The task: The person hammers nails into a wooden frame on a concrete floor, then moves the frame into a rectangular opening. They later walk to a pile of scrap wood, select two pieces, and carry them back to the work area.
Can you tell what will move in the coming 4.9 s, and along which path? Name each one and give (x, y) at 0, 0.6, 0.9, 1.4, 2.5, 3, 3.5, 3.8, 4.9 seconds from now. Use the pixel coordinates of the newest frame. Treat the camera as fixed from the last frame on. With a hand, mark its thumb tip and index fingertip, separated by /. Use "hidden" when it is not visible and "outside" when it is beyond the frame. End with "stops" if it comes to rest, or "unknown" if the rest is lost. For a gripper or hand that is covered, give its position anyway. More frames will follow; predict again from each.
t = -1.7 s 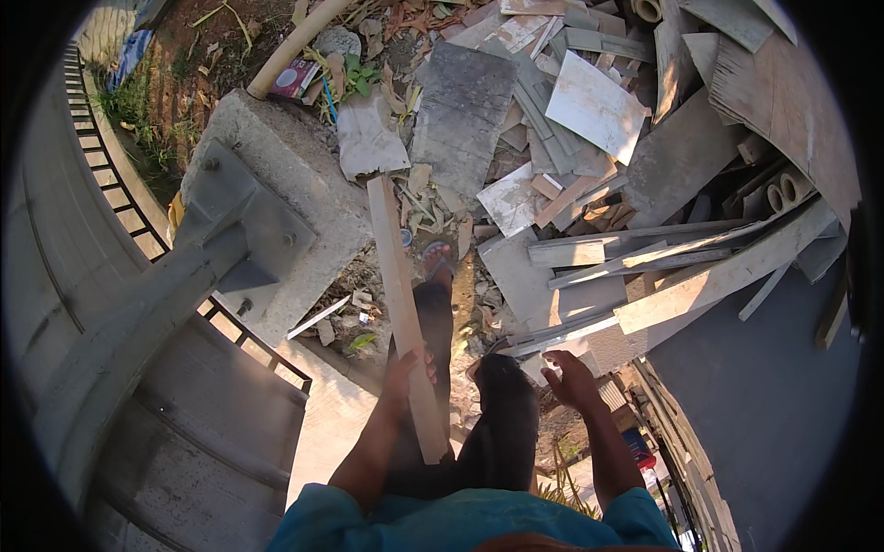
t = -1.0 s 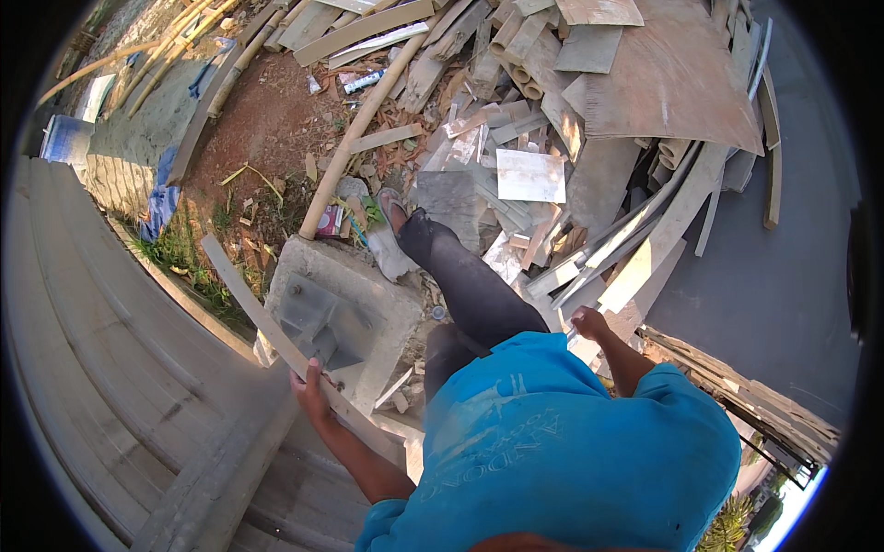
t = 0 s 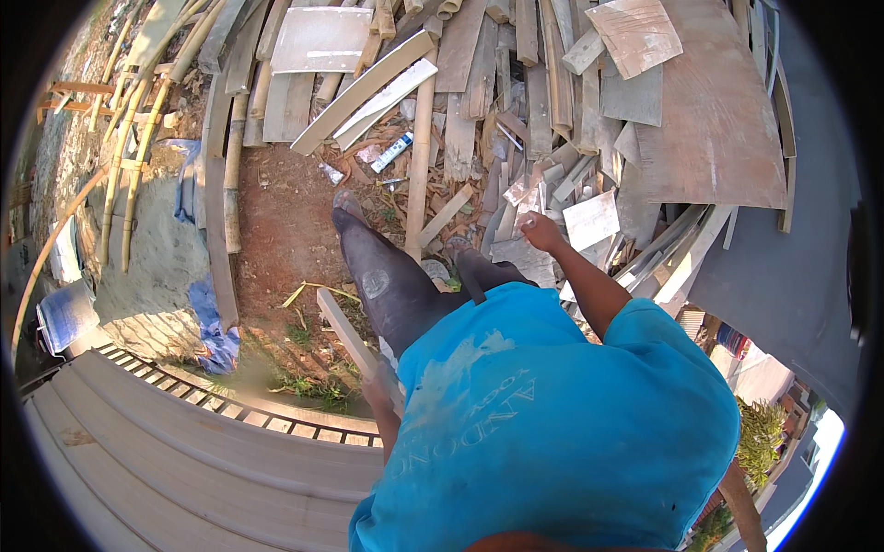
short wooden plank: (362, 359) (255, 253) (260, 253) (259, 236) (328, 142) (381, 69) (385, 64) (352, 66) (381, 44)
large reddish plywood sheet: (704, 117) (704, 117) (704, 117) (704, 117) (704, 117) (704, 117) (699, 120) (701, 125) (766, 129)
left hand: (386, 363)/(381, 367) (265, 255)/(265, 263) (267, 255)/(266, 266) (266, 243)/(262, 250) (322, 165)/(298, 164) (344, 117)/(319, 112) (359, 83)/(333, 75) (347, 79)/(321, 73) (377, 58)/(357, 54)
right hand: (523, 228)/(523, 224) (473, 276)/(475, 275) (459, 293)/(462, 292) (451, 274)/(459, 271) (560, 61)/(600, 62) (661, 142)/(683, 160) (692, 201)/(696, 237) (693, 204)/(689, 216) (813, 272)/(799, 299)

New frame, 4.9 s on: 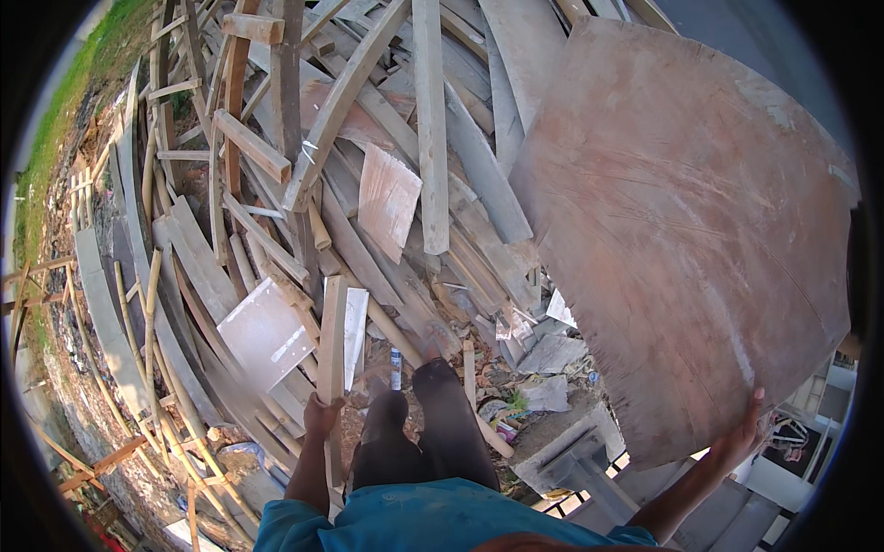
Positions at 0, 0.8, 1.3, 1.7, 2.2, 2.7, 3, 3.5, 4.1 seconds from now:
short wooden plank: (330, 379) (348, 331) (299, 439) (322, 486) (342, 493) (316, 471) (324, 480) (312, 481) (286, 464)
large reddish plywood sheet: (691, 235) (574, 239) (474, 245) (283, 199) (291, 195) (332, 197) (328, 187) (256, 159) (268, 182)
left hand: (344, 401)/(326, 399) (365, 359)/(354, 347) (312, 445)/(306, 445) (329, 484)/(332, 485) (353, 496)/(356, 496) (331, 481)/(331, 480) (338, 487)/(339, 487) (329, 490)/(327, 490) (299, 475)/(298, 476)

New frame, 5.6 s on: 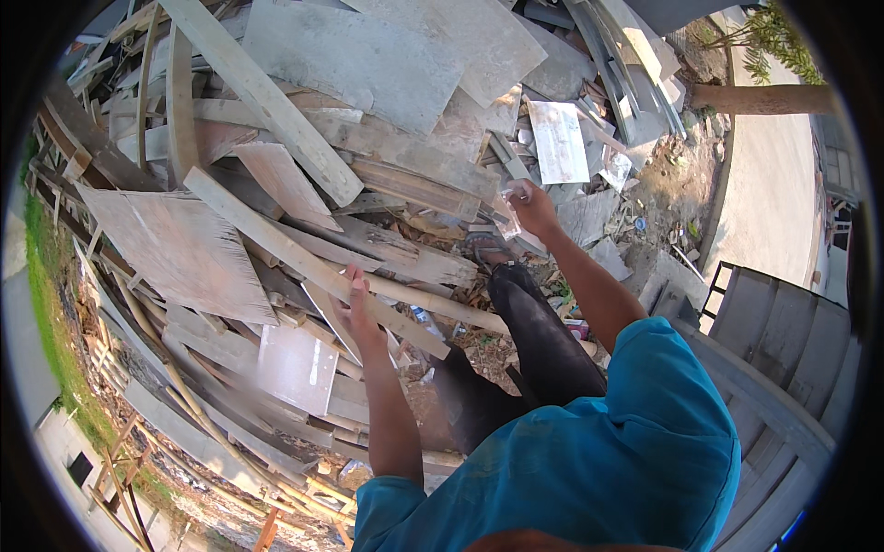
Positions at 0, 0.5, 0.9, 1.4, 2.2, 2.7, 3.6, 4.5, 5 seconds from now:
short wooden plank: (315, 270) (355, 126) (359, 137) (356, 136) (364, 126) (363, 126) (366, 138) (295, 238) (304, 175)
long wide pale plywood board: (463, 30) (463, 30) outside outside outside outside (413, 12) stops
grey rectangular sheet: (352, 58) (352, 58) (352, 58) (352, 58) (352, 58) (352, 58) (383, 72) (335, 109) (335, 123)
left hand: (355, 279)/(342, 270) (381, 125)/(336, 148) (380, 133)/(342, 151) (373, 129)/(343, 151) (386, 126)/(352, 144) (386, 123)/(351, 143) (403, 155)/(372, 171) (340, 237)/(324, 245) (335, 178)/(320, 196)
right hand: (510, 195)/(511, 185) (500, 89)/(517, 93) (535, 84)/(543, 75) (549, 77)/(559, 75) (643, 8)/(631, 12) (542, 78)/(550, 74) (461, 83)/(456, 92) (360, 220)/(368, 245) (388, 128)/(410, 111)

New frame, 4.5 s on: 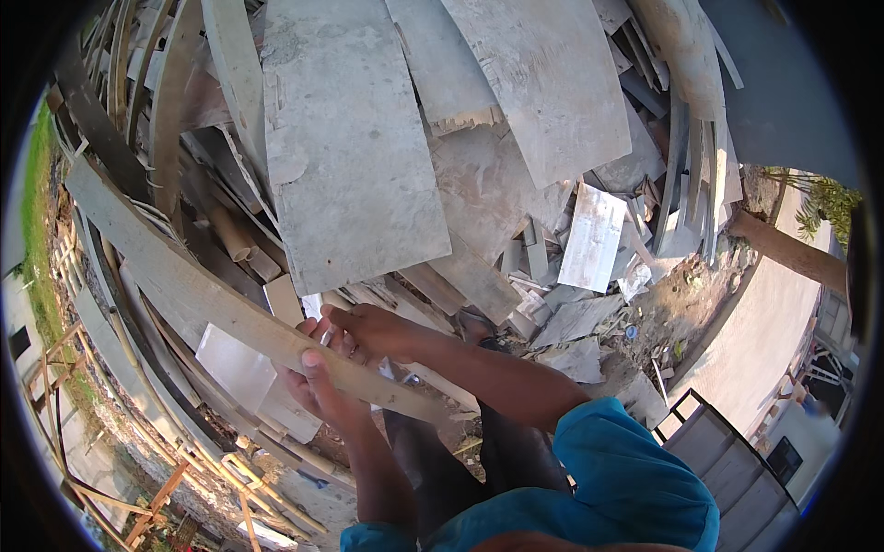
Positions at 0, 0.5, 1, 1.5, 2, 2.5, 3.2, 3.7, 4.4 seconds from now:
short wooden plank: (249, 324) (282, 221) (404, 265) (328, 332) (349, 356) (357, 211) (378, 165) (389, 159) (361, 170)
long wide pale plywood board: (546, 69) (546, 69) (546, 69) (546, 69) (546, 69) (546, 69) (525, 33) (527, 16) (525, 32)
grey rectangular sheet: (348, 145) (349, 147) (285, 143) (214, 145) (150, 84) (150, 84) (150, 84) hidden hidden
narrow grey board with splintered end: (442, 62) (442, 62) (442, 62) (442, 62) (442, 62) (428, 26) (429, 27) (445, 22) (442, 60)
left hand: (302, 355)/(285, 330) (319, 246)/(298, 251) (482, 418)/(407, 372) (413, 418)/(368, 396) (410, 417)/(375, 397) (406, 270)/(372, 250) (382, 152)/(363, 162) (398, 152)/(373, 166) (367, 164)/(360, 170)
right hand: (339, 301)/(341, 325) (413, 176)/(449, 158) (512, 241)/(510, 239) (303, 129)/(343, 92) (464, 108)/(463, 115) (461, 112)/(461, 117) (487, 91)/(483, 94) (514, 94)/(513, 94) (602, 108)/(636, 106)

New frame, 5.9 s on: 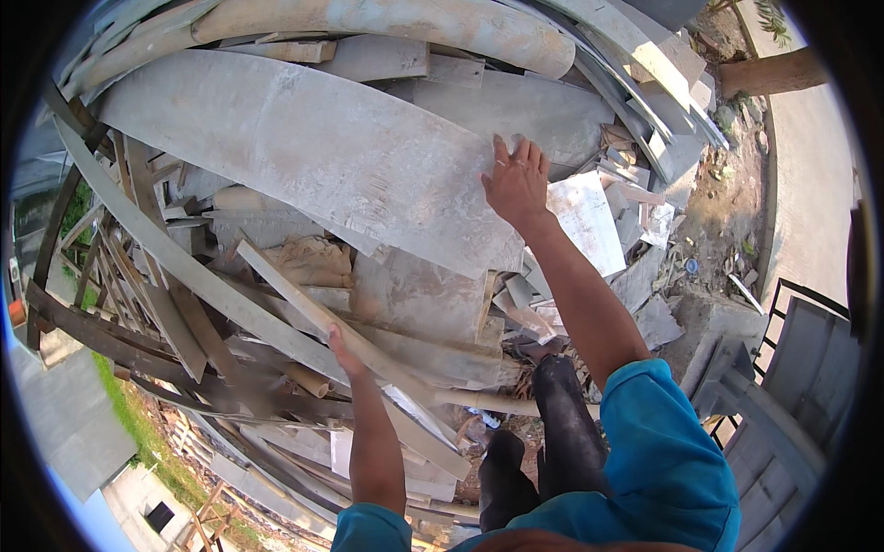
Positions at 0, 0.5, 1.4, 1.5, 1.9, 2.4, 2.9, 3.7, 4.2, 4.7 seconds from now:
short wooden plank: (338, 335) (337, 328) (366, 291) (375, 297) (379, 294) (358, 316) (379, 332) (343, 322) stops
long wide pale plywood board: (331, 152) (359, 139) (320, 70) (306, 58) (332, 29) (412, 118) (413, 131) (418, 117) (398, 96) (356, 101)
narrow grey board with splintered end: (345, 232) (328, 215) (290, 169) (281, 162) (280, 140) (311, 217) (315, 223) (320, 209) (312, 195) (293, 206)
left hand: (329, 328)/(337, 320) (340, 327)/(344, 320) (354, 300)/(353, 307) (355, 302)/(351, 310) (353, 297)/(347, 308) (360, 322)/(334, 330) (380, 352)/(348, 341) (316, 226)/(318, 205) (310, 230)/(312, 209) (303, 239)/(307, 220)
right hand: (483, 166)/(499, 141) (400, 230)/(424, 230) (392, 222)/(392, 175) (353, 225)/(368, 161) (330, 214)/(339, 151) (387, 250)/(397, 213) (396, 245)/(398, 231) (404, 254)/(398, 220) (348, 181)/(340, 164) (353, 194)/(346, 177)

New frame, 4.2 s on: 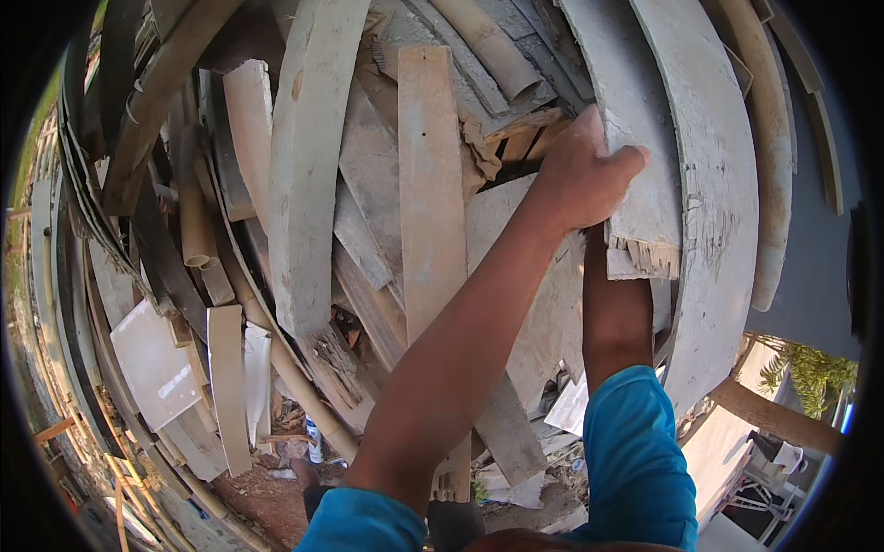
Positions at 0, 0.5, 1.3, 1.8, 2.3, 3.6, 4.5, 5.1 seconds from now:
short wooden plank: (434, 248) (434, 248) (434, 248) (434, 248) (434, 248) (206, 415) (190, 493) (289, 503)
long wide pale plywood board: (714, 193) (702, 149) (711, 192) (715, 195) (706, 237) (696, 157) stops
narrow grey board with splintered end: (638, 131) (620, 100) (640, 122) (633, 120) (624, 144) (602, 180) stops
long wooden plank: hidden hidden (488, 69) (521, 141) (508, 260) (555, 539) outside outside
left hand: (638, 151)/(616, 132) (640, 146)/(622, 134) (627, 136)/(622, 128) (620, 131)/(615, 130) (600, 122)/(593, 134) (225, 466)/(190, 420) (193, 521)/(182, 499) (284, 537)/(269, 512)
right hand: (560, 144)/(574, 128) (554, 158)/(569, 141) (510, 193)/(533, 173) (601, 354)/(596, 333) (568, 474)/(566, 448) outside outside outside

